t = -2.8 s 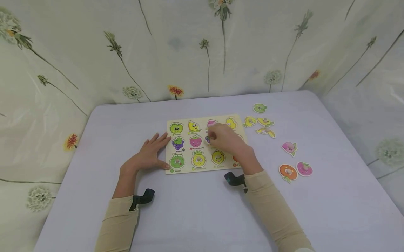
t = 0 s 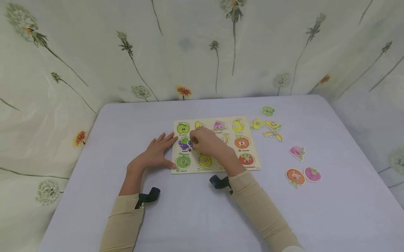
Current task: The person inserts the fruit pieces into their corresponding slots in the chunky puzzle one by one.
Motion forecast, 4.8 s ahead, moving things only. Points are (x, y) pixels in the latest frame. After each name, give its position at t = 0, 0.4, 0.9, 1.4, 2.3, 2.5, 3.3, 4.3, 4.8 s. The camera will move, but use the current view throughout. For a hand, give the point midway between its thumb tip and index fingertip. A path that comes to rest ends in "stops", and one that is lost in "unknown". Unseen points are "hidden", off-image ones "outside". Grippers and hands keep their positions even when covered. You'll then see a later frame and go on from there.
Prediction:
purple grape puzzle piece: (191, 144) (187, 145) (185, 144) stops
right hand: (200, 143) (199, 143) (197, 144) (195, 143) (191, 141) (190, 141) (190, 142) (191, 142) (195, 142)

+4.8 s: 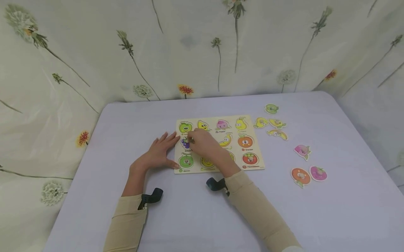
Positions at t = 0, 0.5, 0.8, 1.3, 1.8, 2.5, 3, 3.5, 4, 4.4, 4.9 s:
right hand: (197, 141) (205, 140) (207, 139) (210, 138) (215, 135) (223, 132) (231, 130) (238, 127) (247, 124) (255, 124) (265, 124)

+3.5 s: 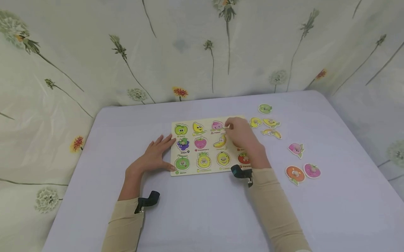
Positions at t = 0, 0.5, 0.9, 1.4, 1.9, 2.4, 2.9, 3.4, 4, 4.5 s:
yellow banana puzzle piece: (272, 132) (272, 132) (272, 132) (272, 132) (272, 132) (272, 132) (272, 132) (269, 131) (267, 129) (261, 128)
right hand: (232, 127) (242, 125) (250, 124) (259, 124) (268, 125) (274, 125) (278, 128) (277, 130) (275, 130) (270, 130)

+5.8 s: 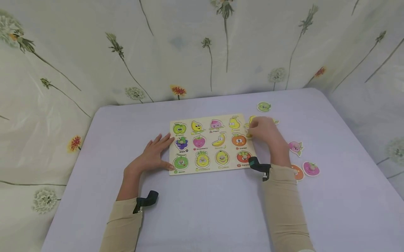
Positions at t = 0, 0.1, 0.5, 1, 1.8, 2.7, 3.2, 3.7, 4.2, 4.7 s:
yellow banana puzzle piece: (249, 131) (248, 131) (243, 134) (236, 137) (222, 143) (217, 145) stops
right hand: (256, 132) (256, 132) (252, 132) (245, 134) (232, 139) (227, 141) stops

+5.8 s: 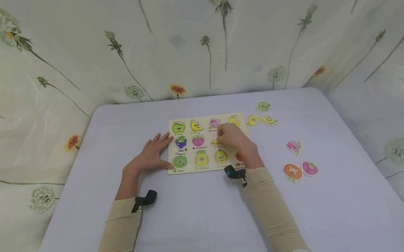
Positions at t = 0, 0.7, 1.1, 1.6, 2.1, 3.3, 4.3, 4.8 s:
right hand: (226, 139) (227, 140) (227, 140) (235, 133) (244, 127) (266, 133) (286, 138) (295, 142)

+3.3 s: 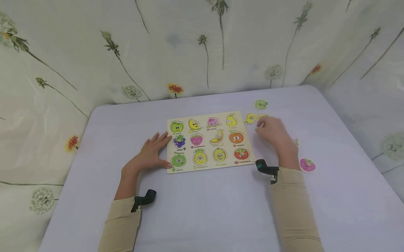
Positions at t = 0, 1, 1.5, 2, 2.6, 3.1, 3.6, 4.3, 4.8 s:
pink peach puzzle piece: (296, 143) (296, 143) (296, 143) (290, 143) (288, 143) (280, 136) (268, 131) (250, 128) (241, 124)
right hand: (264, 128) (283, 132) (291, 136) (294, 143) (293, 142) (283, 138) (272, 135) (258, 131) (247, 127)

